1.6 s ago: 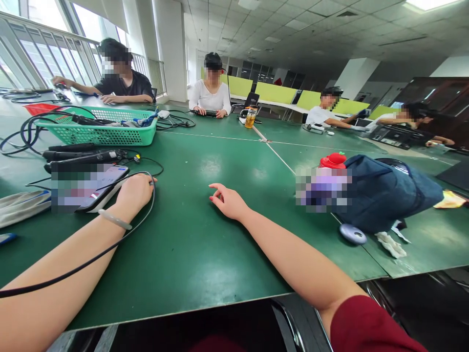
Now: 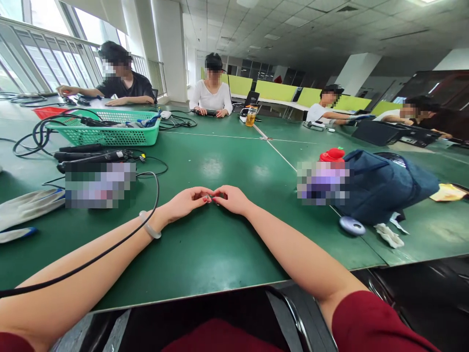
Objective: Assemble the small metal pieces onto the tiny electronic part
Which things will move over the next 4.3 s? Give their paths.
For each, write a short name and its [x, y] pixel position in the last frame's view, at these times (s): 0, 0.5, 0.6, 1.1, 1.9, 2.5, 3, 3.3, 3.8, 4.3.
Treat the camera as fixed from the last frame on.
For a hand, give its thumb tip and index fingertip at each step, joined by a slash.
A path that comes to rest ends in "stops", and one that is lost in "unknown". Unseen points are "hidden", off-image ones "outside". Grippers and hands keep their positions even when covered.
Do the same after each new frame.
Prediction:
tiny blue circuit board: [209, 198] [204, 192] [204, 192] [205, 200] [206, 195] [208, 193] [199, 188] [203, 189] [207, 195] [207, 196]
left hand: [210, 199]/[214, 195] [206, 193]/[207, 189] [206, 193]/[207, 190] [208, 196]/[209, 193] [207, 196]/[209, 192] [209, 194]/[211, 190] [204, 186]/[203, 184] [207, 191]/[206, 186] [209, 198]/[211, 191] [211, 201]/[212, 193]
right hand: [213, 199]/[211, 197] [209, 200]/[207, 190] [207, 204]/[205, 189] [207, 208]/[203, 200] [210, 204]/[208, 207] [214, 195]/[207, 194] [211, 190]/[211, 192] [213, 187]/[214, 193] [209, 192]/[211, 198] [207, 197]/[209, 199]

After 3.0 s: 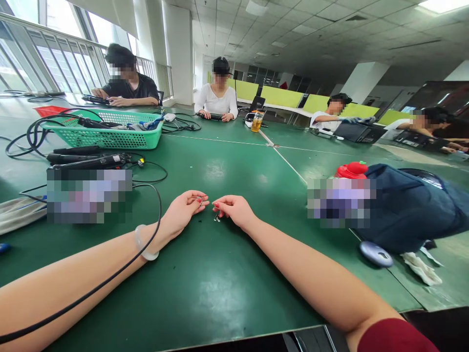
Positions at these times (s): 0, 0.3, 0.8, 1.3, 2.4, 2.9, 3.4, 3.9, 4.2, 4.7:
tiny blue circuit board: [200, 201] [205, 203] [209, 210] [209, 212] [200, 207] [206, 210] [209, 214] [209, 218] [209, 215] [207, 212]
left hand: [206, 199]/[205, 197] [209, 206]/[208, 199] [211, 215]/[213, 206] [213, 218]/[215, 208] [207, 208]/[208, 206] [207, 213]/[211, 207] [212, 217]/[213, 212] [213, 223]/[210, 217] [213, 220]/[210, 215] [211, 217]/[208, 213]
right hand: [214, 204]/[213, 205] [216, 201]/[217, 207] [212, 208]/[213, 214] [209, 213]/[212, 216] [228, 216]/[225, 213] [218, 221]/[220, 222] [222, 215]/[220, 220] [214, 213]/[212, 218] [216, 212]/[212, 215] [219, 211]/[218, 216]

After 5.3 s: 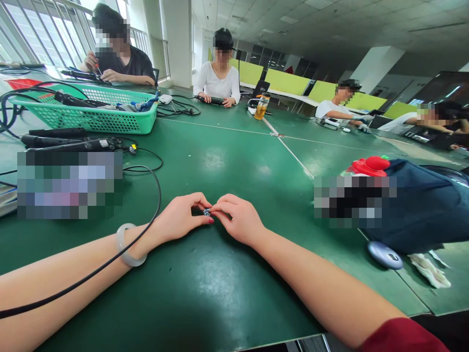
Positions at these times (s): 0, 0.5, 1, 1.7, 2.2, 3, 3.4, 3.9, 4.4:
left hand: [213, 219]/[210, 212] [208, 209]/[205, 203] [213, 215]/[206, 208] [212, 211]/[206, 205] [213, 212]/[207, 206] [212, 211]/[207, 205] [213, 213]/[208, 207] stops
right hand: [214, 210]/[210, 212] [212, 214]/[210, 216] [213, 208]/[215, 210] [214, 213]/[215, 208] [213, 214]/[216, 219] [216, 209]/[215, 213] [221, 211]/[220, 215] [215, 208]/[213, 212] [215, 206]/[211, 209]

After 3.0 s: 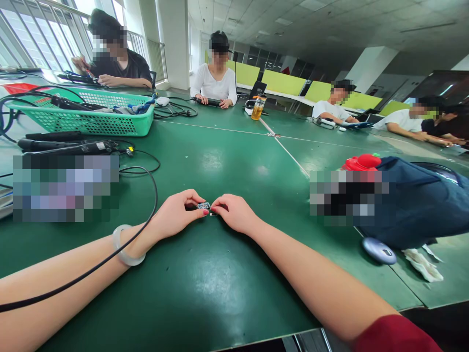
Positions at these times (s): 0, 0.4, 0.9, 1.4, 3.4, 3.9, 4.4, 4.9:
tiny blue circuit board: [204, 206] [204, 208] [204, 211] [203, 210] hidden hidden hidden [195, 193]
right hand: [213, 210]/[212, 214] [218, 212]/[217, 216] [212, 209]/[209, 213] [211, 207]/[208, 210] [216, 202]/[218, 208] [215, 202]/[218, 208] [208, 210]/[209, 210] [205, 215]/[200, 201]

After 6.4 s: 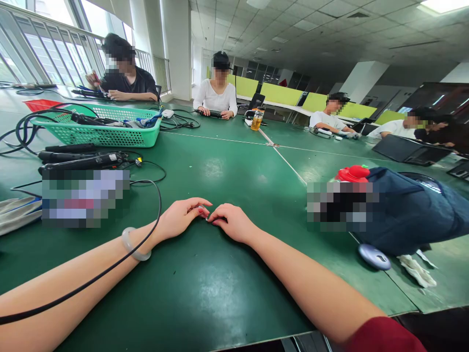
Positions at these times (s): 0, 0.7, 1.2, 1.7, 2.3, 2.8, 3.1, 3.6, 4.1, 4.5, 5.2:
left hand: [204, 209]/[211, 207] [205, 210]/[212, 203] [210, 218]/[217, 204] [212, 219]/[217, 200] [210, 218]/[215, 199] [208, 220]/[215, 202] [205, 219]/[216, 208] [207, 216]/[211, 209] [210, 223]/[208, 215] [211, 224]/[208, 215] [203, 214]/[200, 208]
right hand: [213, 222]/[208, 223] [215, 209]/[214, 206] [214, 211]/[212, 202] [214, 212]/[209, 199] [213, 213]/[210, 197] [213, 218]/[207, 197] [222, 210]/[219, 196] [226, 217]/[225, 222] [210, 218]/[209, 221] stops

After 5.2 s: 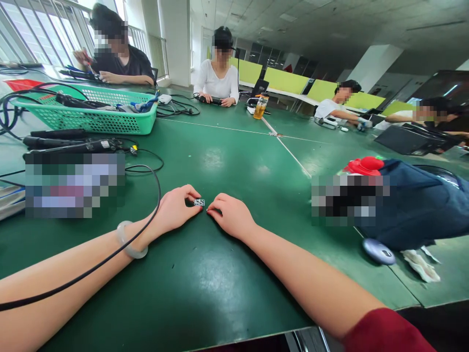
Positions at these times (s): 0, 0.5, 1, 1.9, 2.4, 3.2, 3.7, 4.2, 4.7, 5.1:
left hand: [202, 205]/[200, 200] [210, 213]/[205, 207] [203, 202]/[198, 196] [209, 212]/[200, 203] [209, 210]/[202, 203] [210, 212]/[203, 205] [209, 214]/[203, 207] [211, 216]/[203, 209] [209, 214]/[205, 207] [209, 209]/[215, 202]
right hand: [208, 211]/[208, 213] [209, 206]/[207, 208] [209, 211]/[204, 209] [210, 205]/[211, 206] [214, 208]/[215, 206] [213, 218]/[215, 219] [222, 211]/[221, 214] [211, 208]/[209, 212] [212, 210]/[210, 206] [202, 212]/[211, 212]

